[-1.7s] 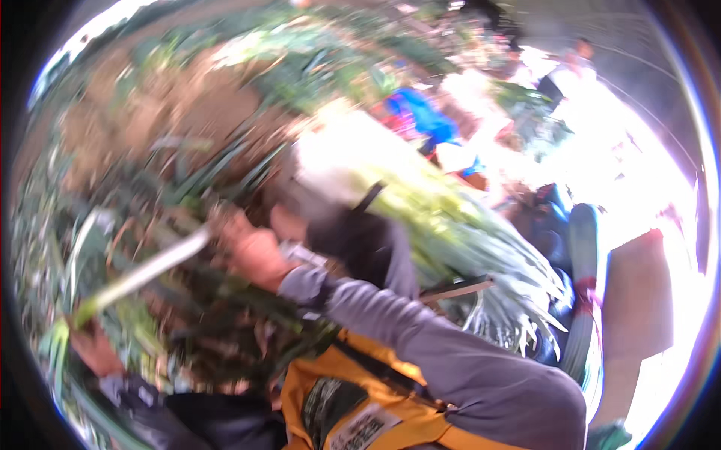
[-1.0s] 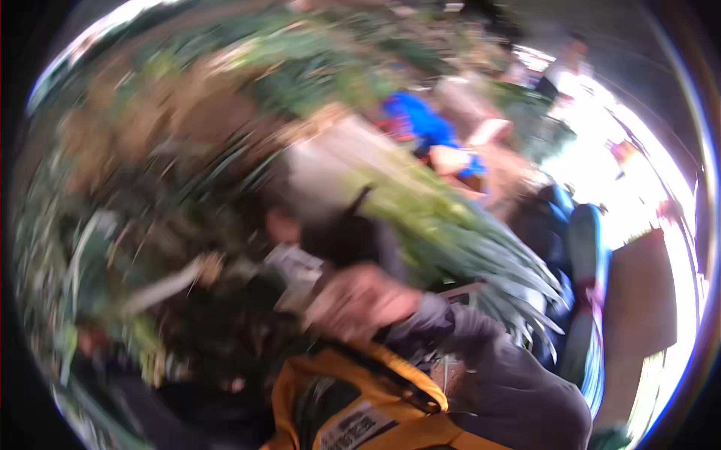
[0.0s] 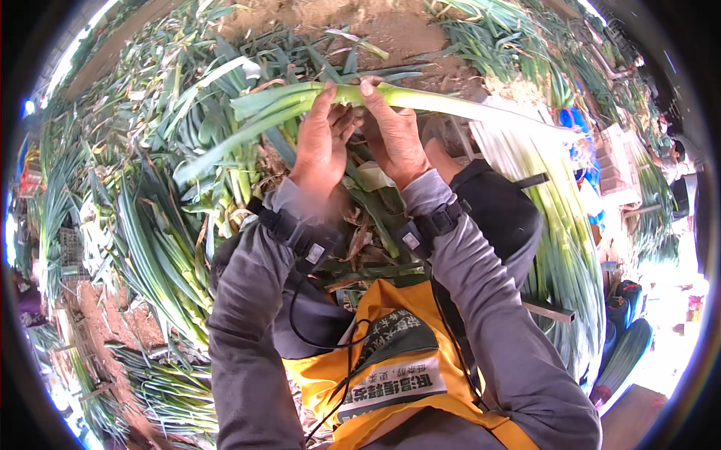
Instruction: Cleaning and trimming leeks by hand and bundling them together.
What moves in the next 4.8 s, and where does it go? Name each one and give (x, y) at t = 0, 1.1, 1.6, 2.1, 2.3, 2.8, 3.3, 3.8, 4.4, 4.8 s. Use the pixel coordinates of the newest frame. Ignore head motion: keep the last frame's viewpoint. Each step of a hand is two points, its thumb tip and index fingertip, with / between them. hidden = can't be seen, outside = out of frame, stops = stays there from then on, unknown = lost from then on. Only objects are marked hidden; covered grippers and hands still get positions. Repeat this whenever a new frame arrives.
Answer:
leek with a thick white stalk: (389, 97) (462, 117) (547, 72) (554, 198) (534, 197) (520, 201) (519, 219) (516, 215) (518, 218) (515, 212)
left hand: (328, 87)/(344, 93) (375, 99)/(385, 88) (361, 89)/(356, 74) (461, 131)/(454, 131) (484, 130)/(477, 135) (504, 106)/(495, 114) (512, 114)/(503, 125) (507, 119)/(496, 126) (506, 116)/(495, 121) (498, 113)/(490, 117)
right hand: (368, 88)/(367, 83) (469, 157)/(464, 153) (674, 105)/(666, 110) (576, 226)/(584, 222) (559, 215)/(565, 219) (550, 207)/(552, 200) (546, 238)/(557, 226) (541, 235)/(555, 226) (548, 232)/(558, 223) (556, 230)/(563, 218)

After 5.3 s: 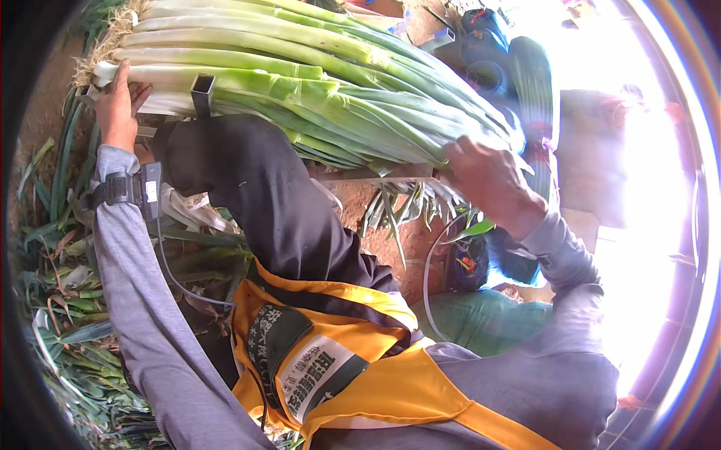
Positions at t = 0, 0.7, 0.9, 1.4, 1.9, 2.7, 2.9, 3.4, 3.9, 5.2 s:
leek with a thick white stalk: (276, 88) (271, 88) (273, 85) (284, 73) (281, 80) (265, 54) stops
left hand: (128, 63)/(132, 68) (124, 66)/(128, 71) (129, 63)/(134, 67) (127, 64)/(130, 75) (137, 54)/(136, 72) (32, 288)/(37, 271) (69, 379)/(69, 368) outside/(108, 437) outside/(120, 437) (73, 365)/(76, 346)
right hand: (451, 174)/(454, 154) (445, 165)/(443, 147) (435, 166)/(434, 155) (319, 77)/(323, 54) (292, 101)/(308, 79) (102, 259)/(93, 187) (64, 326)/(60, 289) (125, 307)/(121, 301) (101, 238)/(101, 228) (150, 381)/(139, 358)

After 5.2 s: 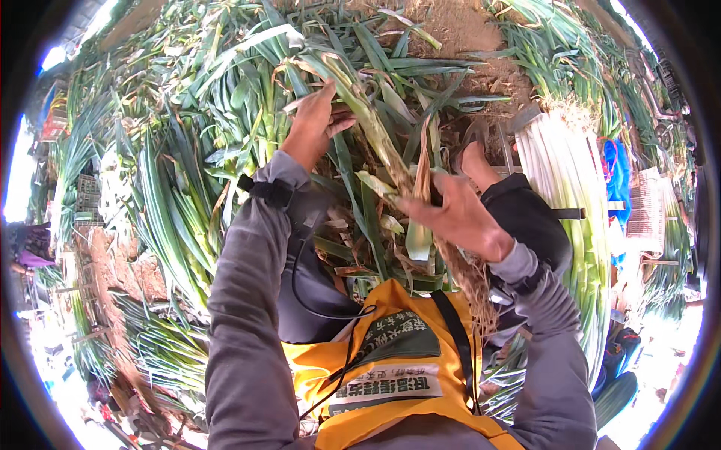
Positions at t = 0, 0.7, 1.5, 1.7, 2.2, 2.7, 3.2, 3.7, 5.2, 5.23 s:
slender leek with roots: (381, 141) (344, 93) (315, 108) (327, 103) (329, 97) (333, 106) (329, 105) (352, 96) (359, 111) (359, 109)
left hand: (332, 79)/(344, 89) (318, 56)/(326, 48) (263, 56)/(271, 47) (287, 58)/(288, 49) (297, 54)/(309, 46) (311, 71)/(319, 64) (293, 58)/(296, 47) (327, 58)/(332, 52) (343, 67)/(344, 60) (344, 68)/(344, 61)
right hand: (407, 201)/(416, 189) (336, 79)/(345, 69) (391, 206)/(397, 206) (424, 242)/(426, 233) (317, 50)/(327, 64) (347, 73)/(343, 84) (344, 119)/(357, 81) (353, 95)/(358, 88) (375, 59)/(370, 68) (377, 61)/(371, 70)

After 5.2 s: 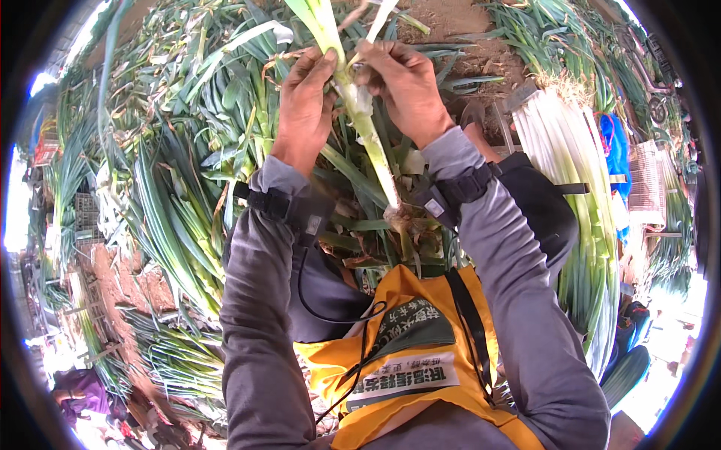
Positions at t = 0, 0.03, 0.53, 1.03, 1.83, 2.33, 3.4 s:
slender leek with roots: (355, 99) (355, 97) (335, 98) (328, 98) (331, 97) (318, 86) (345, 95)
left hand: (334, 57)/(334, 50) (335, 57)/(335, 50) (294, 43)/(303, 36) (281, 48)/(288, 38) (294, 42)/(298, 31) (293, 63)/(296, 48) (322, 56)/(334, 40)
right hand: (367, 46)/(362, 55) (369, 47)/(363, 57) (410, 109)/(402, 121) (369, 141)/(376, 112) (393, 136)/(389, 108) (349, 133)/(351, 120) (356, 115)/(359, 100)

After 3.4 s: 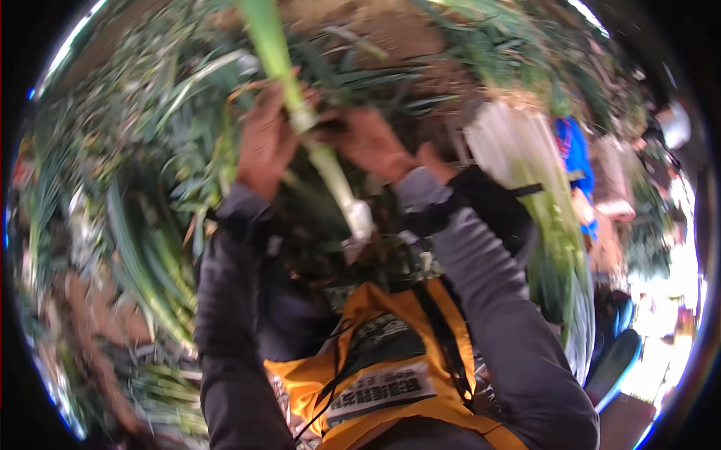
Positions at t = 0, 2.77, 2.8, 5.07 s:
slender leek with roots: (304, 121) (249, 137) (250, 139) (204, 125)
left hand: (284, 85)/(295, 70) (178, 84)/(192, 77) (173, 85)/(188, 78) (156, 112)/(171, 108)
right hand: (315, 140)/(318, 126) (355, 235)/(354, 220) (346, 223)/(342, 206) (369, 195)/(372, 168)

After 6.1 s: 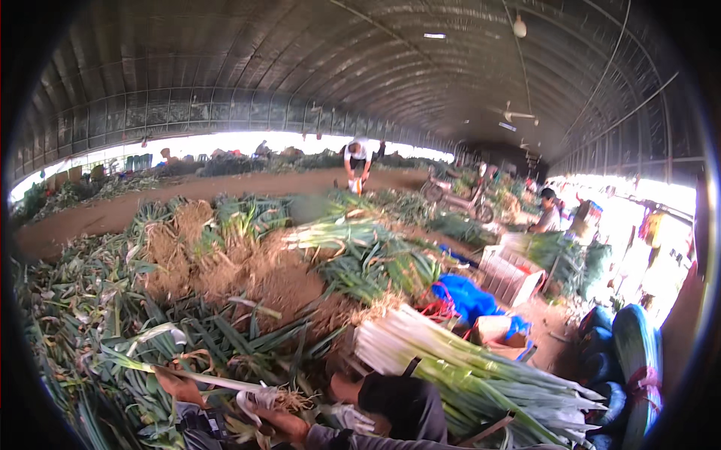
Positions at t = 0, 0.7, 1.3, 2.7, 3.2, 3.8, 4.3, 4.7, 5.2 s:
slender leek with roots: (203, 379) (200, 399) (177, 370) (188, 383) (183, 389) (199, 369) (229, 380) (240, 389) (229, 386)
left hand: (161, 363)/(166, 362) (157, 375)/(151, 372) (130, 355)/(126, 353) (140, 350)/(146, 334) (141, 357)/(141, 355) (162, 355)/(150, 345) (207, 360)/(201, 354) (207, 357)/(204, 352) (184, 350)/(185, 346)
right hand: (255, 409)/(243, 409) outside/(285, 449) (316, 437)/(316, 429) (285, 398)/(285, 398) outside (240, 403)/(242, 398) (225, 379)/(225, 372) (238, 379)/(235, 372) (273, 380)/(272, 383)

